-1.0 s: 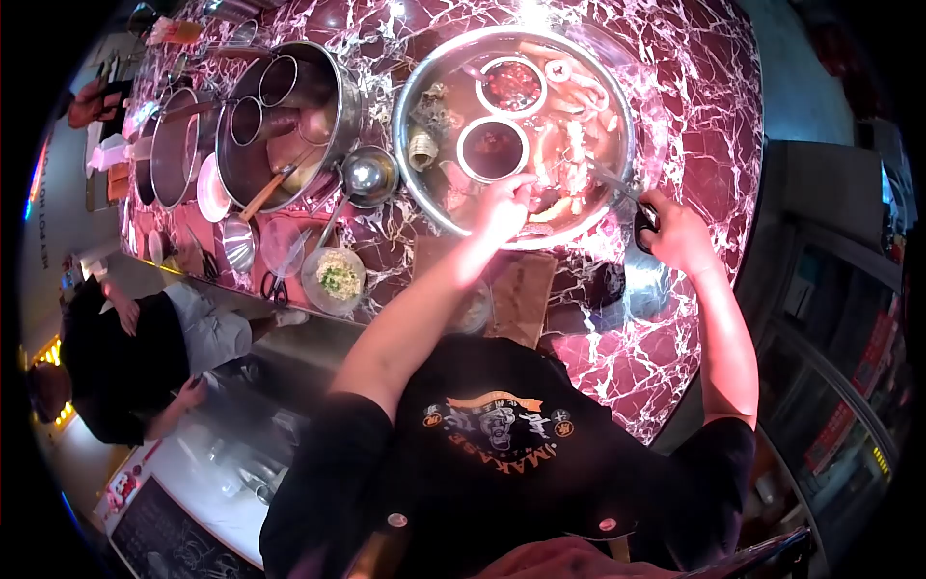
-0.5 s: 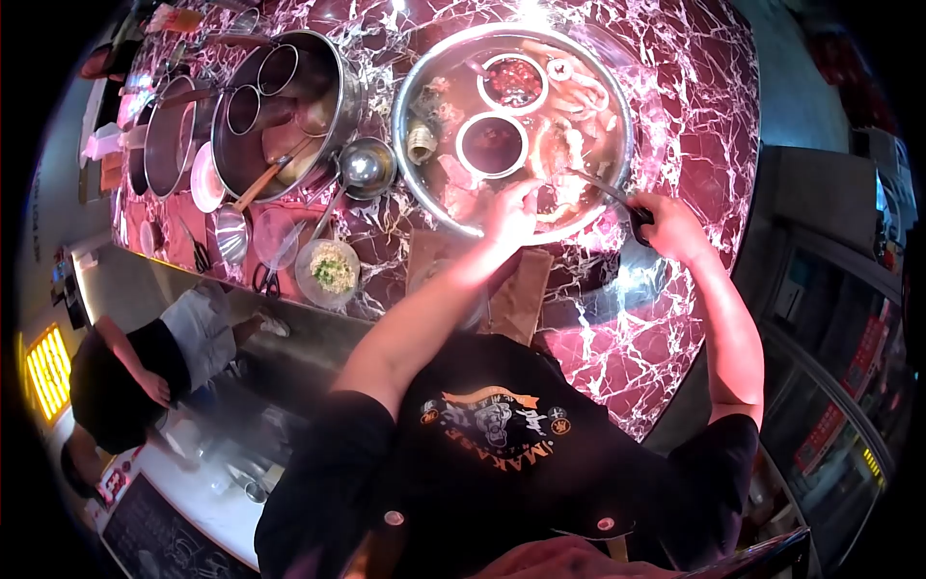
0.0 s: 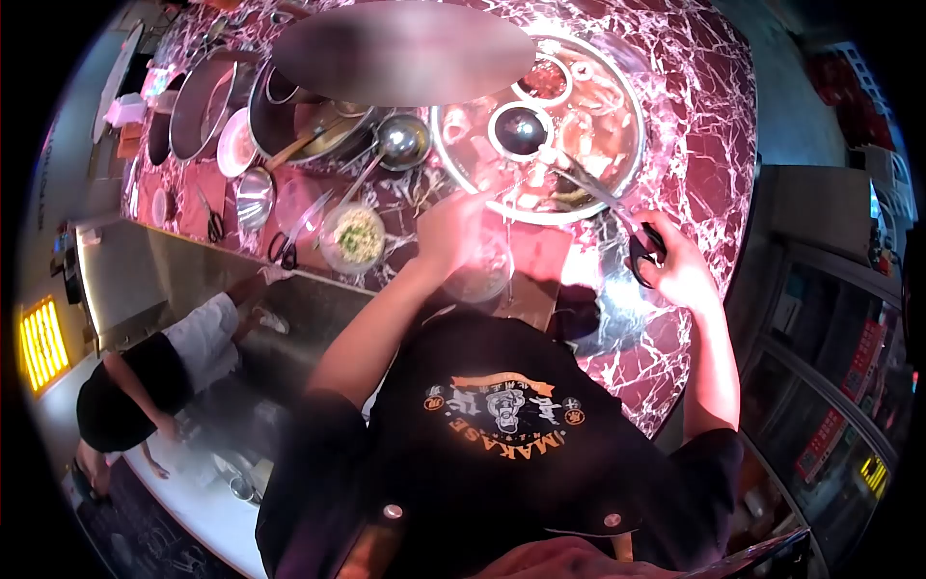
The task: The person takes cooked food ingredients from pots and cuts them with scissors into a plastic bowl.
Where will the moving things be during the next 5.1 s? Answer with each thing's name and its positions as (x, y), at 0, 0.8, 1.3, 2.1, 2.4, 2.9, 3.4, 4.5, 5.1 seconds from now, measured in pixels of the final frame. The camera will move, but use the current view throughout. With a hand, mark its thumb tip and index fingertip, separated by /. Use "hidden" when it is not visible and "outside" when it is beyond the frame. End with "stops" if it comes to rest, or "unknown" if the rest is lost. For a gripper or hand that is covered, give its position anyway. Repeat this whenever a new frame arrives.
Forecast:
black-handled kitchen scissors: (619, 214) (514, 317) (520, 330) (533, 327) (508, 303) (529, 296) (590, 282) (591, 232) (585, 247)
thin metal skewer: hidden (440, 301) (437, 294) (437, 284) (423, 280) (411, 281) (418, 262) (423, 260) (422, 271)
left hand: (480, 212)/(489, 195) (417, 320)/(428, 306) (416, 312)/(426, 298) (410, 302)/(419, 289) (395, 296)/(405, 287) (390, 296)/(396, 285) (406, 286)/(412, 280) (413, 299)/(416, 296) (415, 304)/(417, 304)
right hand: (640, 265)/(641, 222) (532, 357)/(535, 316) (538, 368)/(541, 331) (557, 361)/(547, 328) (535, 334)/(519, 304) (559, 339)/(547, 305) (610, 324)/(608, 291) (599, 265)/(598, 244) (589, 278)/(589, 259)

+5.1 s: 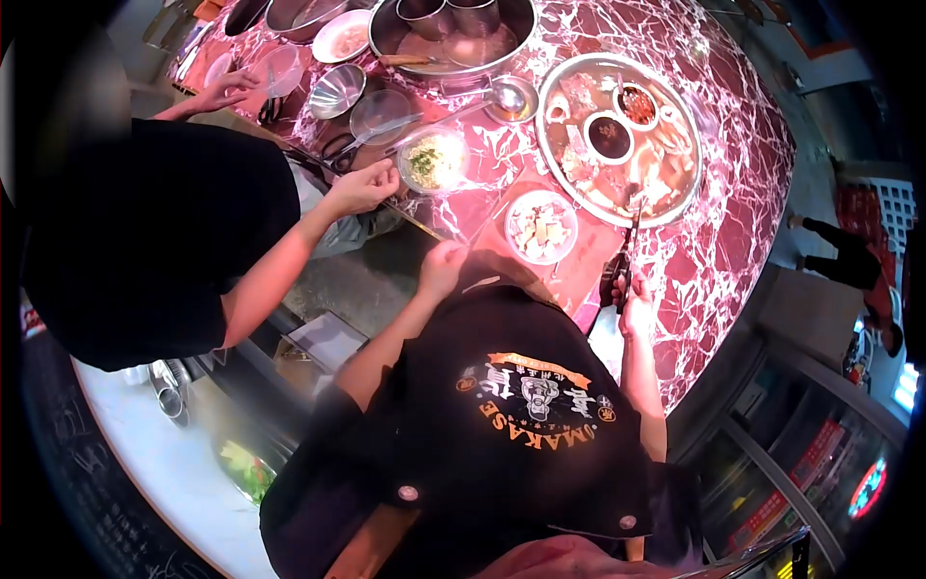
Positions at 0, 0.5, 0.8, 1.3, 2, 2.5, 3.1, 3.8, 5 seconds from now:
black-handled kitchen scissors: (629, 253) (625, 262) (625, 263) (635, 260) (657, 231) (662, 185) (667, 190) (680, 185) (665, 211)
thin metal skewer: (482, 220) (481, 228) (484, 228) (490, 218) (478, 203) (520, 172) (610, 137) hidden (634, 187)
left hand: (464, 248)/(463, 250) (465, 250)/(463, 249) (464, 250)/(463, 250) (468, 241)/(469, 243) (464, 223)/(467, 217) (497, 192)/(501, 184) (585, 135)/(584, 132) (615, 118)/(614, 120) (618, 181)/(623, 180)
right hand: (625, 282)/(630, 266) (624, 285)/(628, 270) (623, 286)/(629, 271) (632, 287)/(638, 272) (655, 260)/(663, 244) (660, 189)/(664, 186) (668, 226)/(676, 203) (681, 207)/(686, 193) (662, 244)/(679, 218)

